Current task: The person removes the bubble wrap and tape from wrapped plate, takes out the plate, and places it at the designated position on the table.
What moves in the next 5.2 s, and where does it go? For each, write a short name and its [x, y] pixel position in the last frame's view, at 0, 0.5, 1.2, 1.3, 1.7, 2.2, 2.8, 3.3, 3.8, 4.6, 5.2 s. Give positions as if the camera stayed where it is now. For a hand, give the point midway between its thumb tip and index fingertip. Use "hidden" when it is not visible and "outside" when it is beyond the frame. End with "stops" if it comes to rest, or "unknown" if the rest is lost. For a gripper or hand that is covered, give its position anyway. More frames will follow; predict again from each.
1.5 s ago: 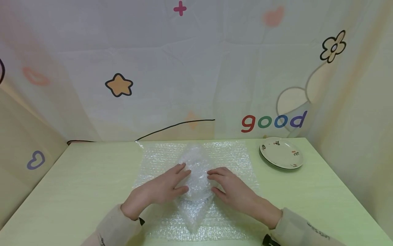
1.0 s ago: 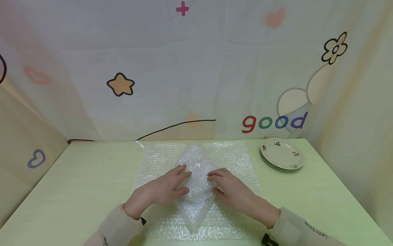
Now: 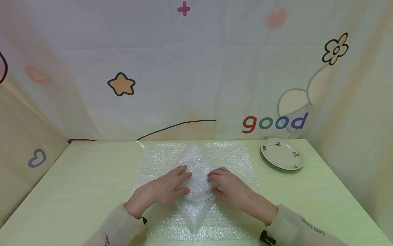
right hand: [211, 182] [211, 181] [210, 180] [210, 180] [211, 179] [212, 179] [212, 178] [211, 180] [211, 181] [212, 180] [209, 173]

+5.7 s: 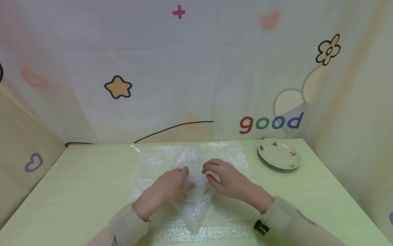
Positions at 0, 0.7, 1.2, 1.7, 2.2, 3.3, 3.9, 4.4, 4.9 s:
clear bubble wrap sheet: [194, 185] [194, 184] [193, 185] [191, 185] [190, 185] [188, 182] [184, 181] [180, 182] [172, 186]
left hand: [193, 176] [186, 168] [180, 165] [179, 164] [182, 165] [172, 156] [162, 152] [153, 152] [145, 156]
right hand: [207, 171] [210, 170] [207, 178] [201, 176] [199, 178] [204, 180] [204, 182] [204, 183] unknown

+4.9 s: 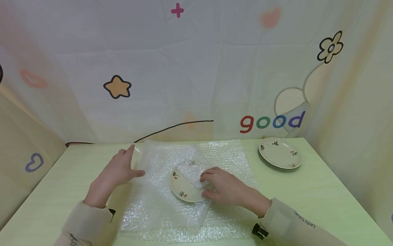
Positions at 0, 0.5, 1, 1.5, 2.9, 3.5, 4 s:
left hand: [145, 156] [141, 161] [137, 164] [144, 166] [167, 185] unknown

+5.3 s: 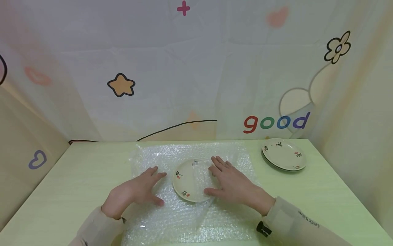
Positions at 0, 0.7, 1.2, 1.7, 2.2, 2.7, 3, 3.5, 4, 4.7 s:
clear bubble wrap sheet: [185, 192] [187, 192] [189, 192] [192, 192] [194, 191] stops
right hand: [209, 175] [212, 171] [215, 168] [217, 174] [221, 179] [225, 185] [226, 186] [230, 188] [237, 189] [242, 193]

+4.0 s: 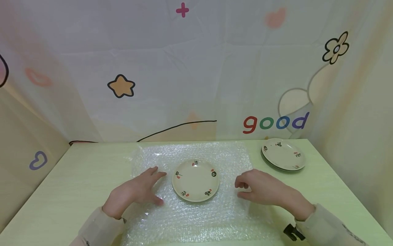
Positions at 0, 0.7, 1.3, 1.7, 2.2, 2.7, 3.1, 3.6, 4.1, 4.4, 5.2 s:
cream plate with floral pattern: [195, 180] [195, 180] [195, 180] [195, 180] [195, 180] [195, 180] [195, 180] [195, 180] [196, 181] [196, 181] [203, 178]
right hand: [236, 189] [242, 193] [242, 197] [240, 195] [235, 188] [223, 176] [216, 172] [212, 166] [213, 166] [214, 167] [220, 164]

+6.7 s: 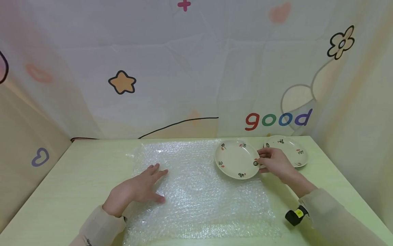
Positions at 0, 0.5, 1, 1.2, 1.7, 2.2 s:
cream plate with floral pattern: [238, 159] [251, 153] [264, 149] [269, 148] [277, 146] [284, 147]
right hand: [254, 154] [267, 152] [280, 151] [285, 150] [292, 149] [299, 151]

